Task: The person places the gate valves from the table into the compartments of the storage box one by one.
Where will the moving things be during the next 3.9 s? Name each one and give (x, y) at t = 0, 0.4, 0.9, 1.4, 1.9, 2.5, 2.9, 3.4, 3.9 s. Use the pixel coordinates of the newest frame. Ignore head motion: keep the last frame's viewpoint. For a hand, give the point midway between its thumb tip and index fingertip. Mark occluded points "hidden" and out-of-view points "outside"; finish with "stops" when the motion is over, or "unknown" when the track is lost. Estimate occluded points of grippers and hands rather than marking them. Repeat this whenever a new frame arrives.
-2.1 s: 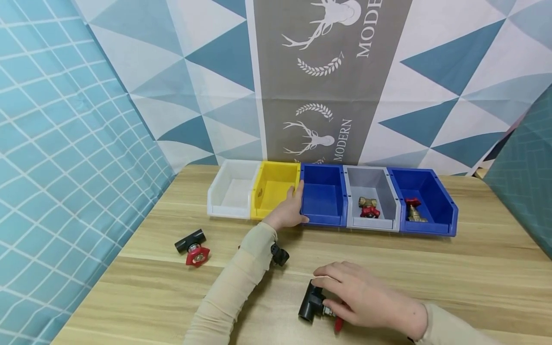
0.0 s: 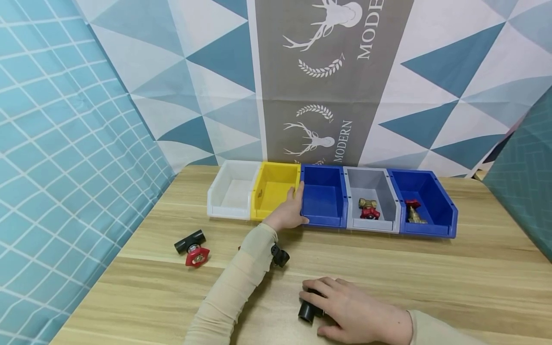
black plastic gate valve with red handwheel: (314, 307) (314, 307) (314, 308) (315, 308) (315, 308) (319, 304) (320, 298) (320, 290) (321, 274)
right hand: (302, 316) (302, 318) (304, 322) (306, 319) (311, 316) (314, 318) (316, 311) (315, 300) (314, 285)

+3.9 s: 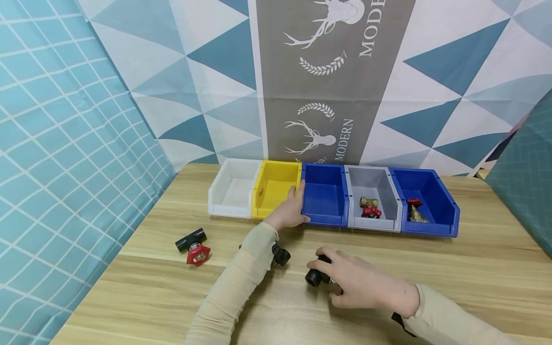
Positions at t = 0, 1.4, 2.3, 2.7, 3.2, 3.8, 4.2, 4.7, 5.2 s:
black plastic gate valve with red handwheel: (322, 273) (329, 233) (328, 215) (326, 210) (324, 200) (319, 191) stops
right hand: (315, 284) (321, 237) (319, 215) (317, 211) (315, 200) (313, 191) stops

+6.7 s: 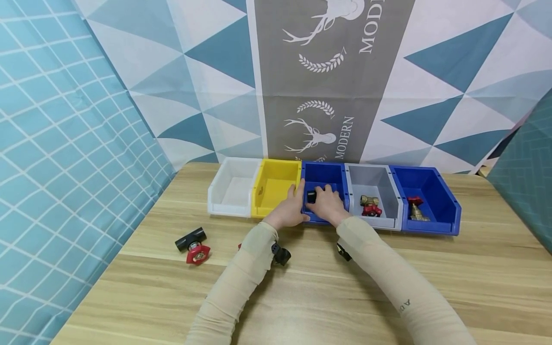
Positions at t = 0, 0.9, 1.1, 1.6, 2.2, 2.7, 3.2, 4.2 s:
left hand: (303, 198) (301, 198) (300, 200) (293, 205) (274, 227) (270, 246) stops
right hand: (307, 196) (305, 197) (304, 196) (301, 196) (297, 202) (296, 210) stops

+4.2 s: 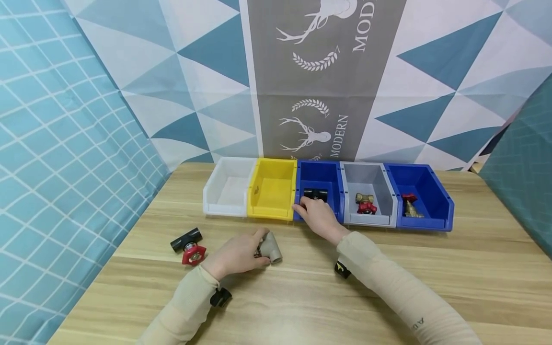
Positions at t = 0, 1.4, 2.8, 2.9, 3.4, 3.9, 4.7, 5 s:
grey gate valve with red handwheel: (265, 249) (270, 240) (270, 206) (270, 204) (267, 192) (271, 186) (275, 189) (276, 188)
left hand: (264, 248) (268, 239) (266, 204) (266, 200) (260, 187) (259, 181) (264, 184) (266, 184)

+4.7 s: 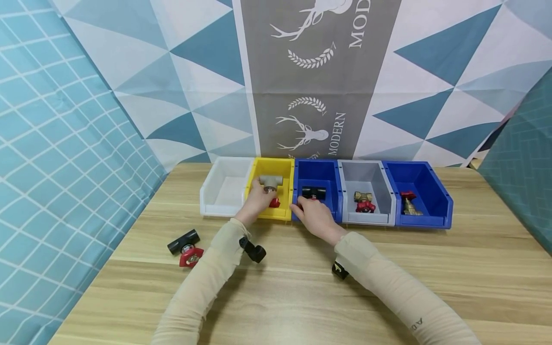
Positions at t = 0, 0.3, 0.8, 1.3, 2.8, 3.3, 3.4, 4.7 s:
left hand: (262, 184) (263, 184) (266, 186) (271, 192) (273, 200) (271, 202) (271, 203) (249, 225)

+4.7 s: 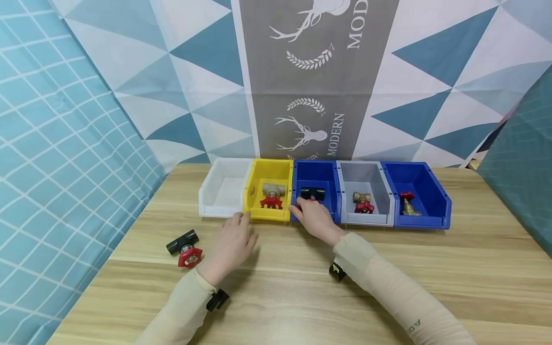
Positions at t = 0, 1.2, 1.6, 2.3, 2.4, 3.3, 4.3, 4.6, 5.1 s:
black plastic gate valve with red handwheel: (185, 249) (185, 249) (183, 244) (185, 245) (185, 245) (186, 245) (198, 252) (200, 251) (205, 245)
left hand: (248, 225) (211, 256) (205, 257) (204, 264) (205, 266) (195, 259) (199, 254) (200, 253) (203, 250)

